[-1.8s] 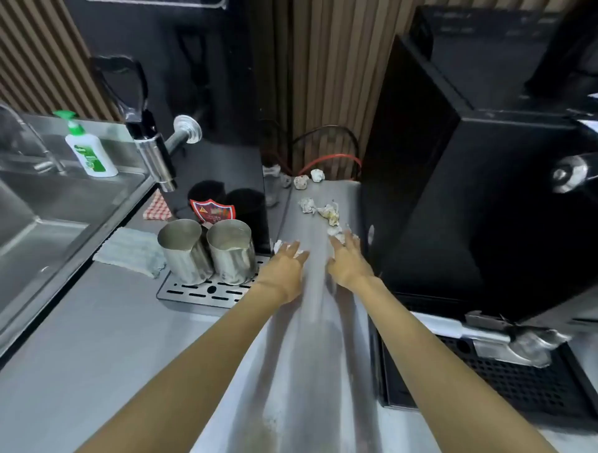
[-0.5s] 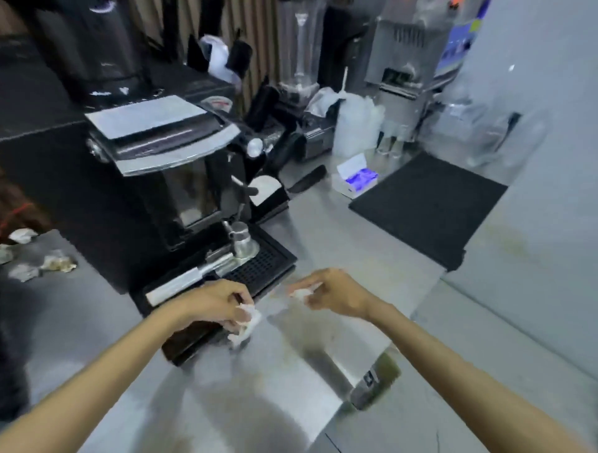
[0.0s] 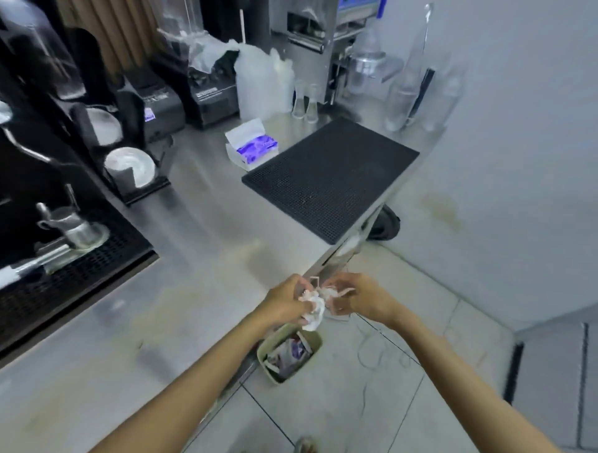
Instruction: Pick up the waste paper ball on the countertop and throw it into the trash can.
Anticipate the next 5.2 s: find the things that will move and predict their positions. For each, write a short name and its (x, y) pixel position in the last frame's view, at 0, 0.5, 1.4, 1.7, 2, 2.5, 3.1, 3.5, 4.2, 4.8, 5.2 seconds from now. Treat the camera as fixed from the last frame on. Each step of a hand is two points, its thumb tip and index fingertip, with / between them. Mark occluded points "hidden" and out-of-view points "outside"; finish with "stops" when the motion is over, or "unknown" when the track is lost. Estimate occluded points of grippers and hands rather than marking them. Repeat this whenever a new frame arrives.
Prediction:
large white paper ball: (312, 310) (300, 331) hidden hidden hidden hidden hidden hidden hidden hidden hidden
small white paper ball: (331, 294) (312, 319) hidden hidden hidden hidden hidden hidden hidden hidden hidden
grayish crumpled paper ball: outside outside outside outside outside outside outside outside (269, 333) (296, 328) hidden
yellow-stained paper ball: outside outside outside outside outside outside outside outside (292, 319) (309, 326) hidden
left hand: (315, 309)/(315, 293) (299, 333)/(297, 319) (276, 252)/(291, 249) (61, 305)/(82, 296) outside outside outside outside (275, 342)/(275, 328) (296, 332)/(296, 323) (308, 318)/(309, 321)
right hand: (334, 304)/(323, 289) (312, 325)/(311, 316) (303, 236)/(298, 242) (138, 271)/(131, 283) outside outside outside outside (289, 333)/(284, 320) (307, 329)/(315, 321) (321, 310)/(330, 305)

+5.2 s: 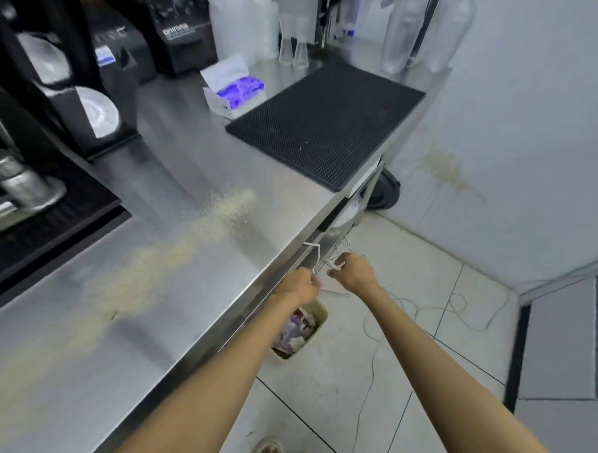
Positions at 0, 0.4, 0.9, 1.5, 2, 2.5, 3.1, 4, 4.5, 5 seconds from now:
off-white paper ball: outside outside outside outside outside outside outside (299, 318) hidden hidden
round white paper ball: outside outside outside outside outside outside outside (325, 306) hidden hidden
left hand: (315, 279)/(315, 283) (203, 193)/(214, 195) outside outside outside outside outside (299, 321)/(303, 309) (303, 312)/(298, 296) (353, 201)/(340, 186)
right hand: (329, 270)/(337, 265) (220, 175)/(237, 167) outside outside outside outside outside (321, 316)/(328, 303) (318, 308)/(329, 301) (371, 187)/(383, 180)

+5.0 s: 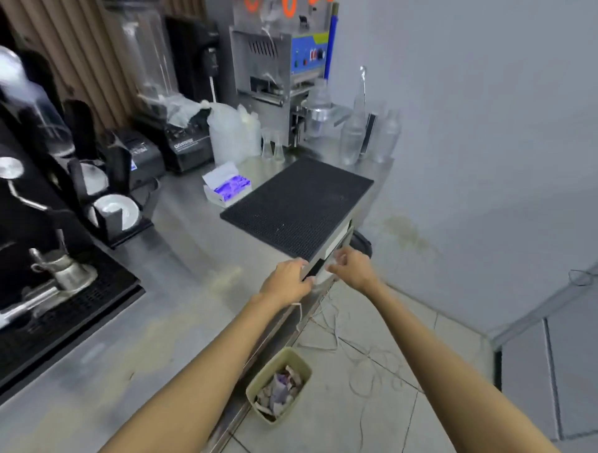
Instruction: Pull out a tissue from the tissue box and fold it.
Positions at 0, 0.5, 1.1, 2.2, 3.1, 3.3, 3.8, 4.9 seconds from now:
white tissue sheet: (221, 175) (221, 175) (217, 178) (216, 140) (55, 227) outside outside outside
left hand: (312, 276)/(304, 264) (243, 182)/(230, 174) (220, 178)/(202, 177) (223, 162)/(194, 149) outside outside outside outside
right hand: (325, 265)/(335, 257) (266, 181)/(270, 174) (219, 168)/(217, 162) (211, 121)/(213, 122) (8, 177)/(1, 180) outside outside outside

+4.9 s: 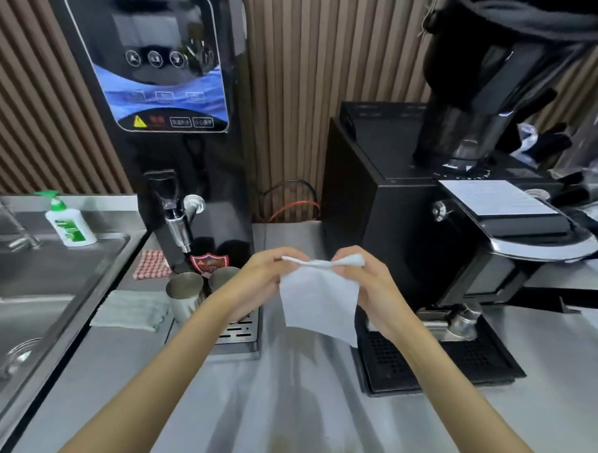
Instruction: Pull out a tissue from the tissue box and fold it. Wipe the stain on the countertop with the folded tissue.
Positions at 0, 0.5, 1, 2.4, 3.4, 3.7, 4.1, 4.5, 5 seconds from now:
white tissue sheet: (320, 297) (305, 288) (306, 270) (304, 249) (290, 230) (293, 232) (292, 232) (294, 247) (302, 299)
left hand: (301, 267)/(311, 264) (301, 258)/(309, 233) (289, 252)/(300, 251) (290, 248)/(298, 245) (282, 230)/(285, 224) (283, 231)/(287, 228) (282, 236)/(284, 229) (291, 252)/(288, 243) (298, 308)/(296, 297)
right hand: (338, 269)/(334, 268) (327, 270)/(321, 252) (330, 253)/(327, 251) (329, 251)/(322, 244) (305, 233)/(299, 229) (306, 232)/(301, 229) (304, 237)/(299, 228) (301, 244)/(300, 243) (310, 299)/(309, 296)

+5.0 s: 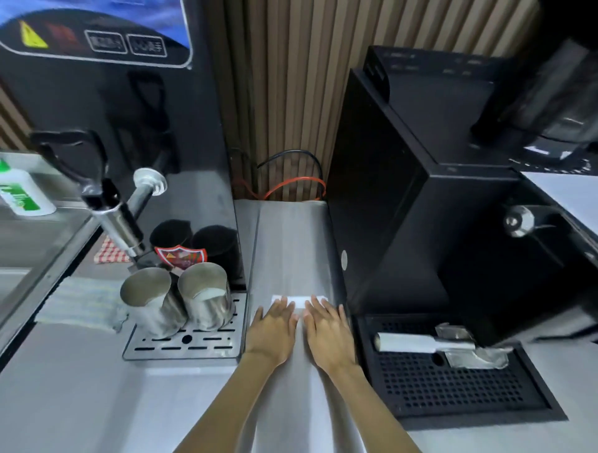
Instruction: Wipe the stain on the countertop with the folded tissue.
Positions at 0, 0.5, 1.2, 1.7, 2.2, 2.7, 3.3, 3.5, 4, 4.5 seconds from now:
white tissue sheet: (299, 302) (293, 362) (295, 282) (293, 222) (302, 217) (309, 257) (301, 371) (300, 381) (296, 299) (289, 228)
left hand: (293, 312)/(292, 296) (267, 377)/(282, 374) (269, 279)/(285, 274) (284, 222)/(291, 218) (298, 216)/(300, 217) (299, 258)/(302, 254) (281, 371)/(295, 361) (274, 387)/(293, 378) (268, 293)/(286, 282) (286, 233)/(290, 234)
right hand: (309, 308)/(307, 297) (319, 386)/(307, 375) (318, 274)/(306, 268) (304, 218)/(300, 212) (309, 217)/(312, 215) (316, 265)/(318, 254) (323, 385)/(306, 372) (329, 377)/(307, 371) (321, 294)/(306, 294) (301, 228)/(295, 225)

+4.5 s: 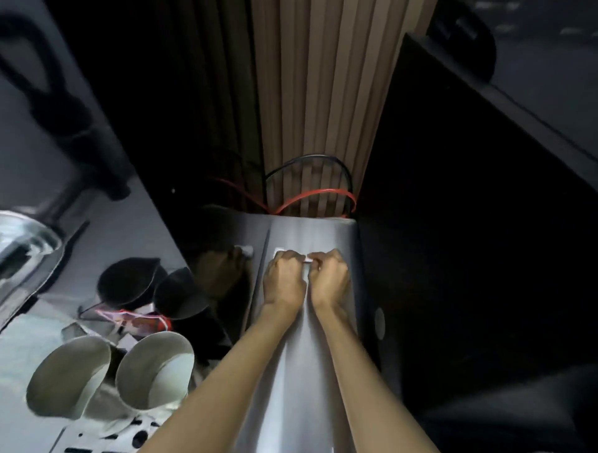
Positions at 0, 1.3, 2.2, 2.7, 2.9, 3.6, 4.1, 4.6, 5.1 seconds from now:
white tissue sheet: (304, 259) (280, 340) outside outside outside outside outside outside outside
left hand: (300, 266)/(304, 266) (275, 363)/(279, 341) outside outside outside outside outside outside outside
right hand: (320, 261)/(313, 254) (307, 335)/(298, 340) outside outside outside outside outside outside outside

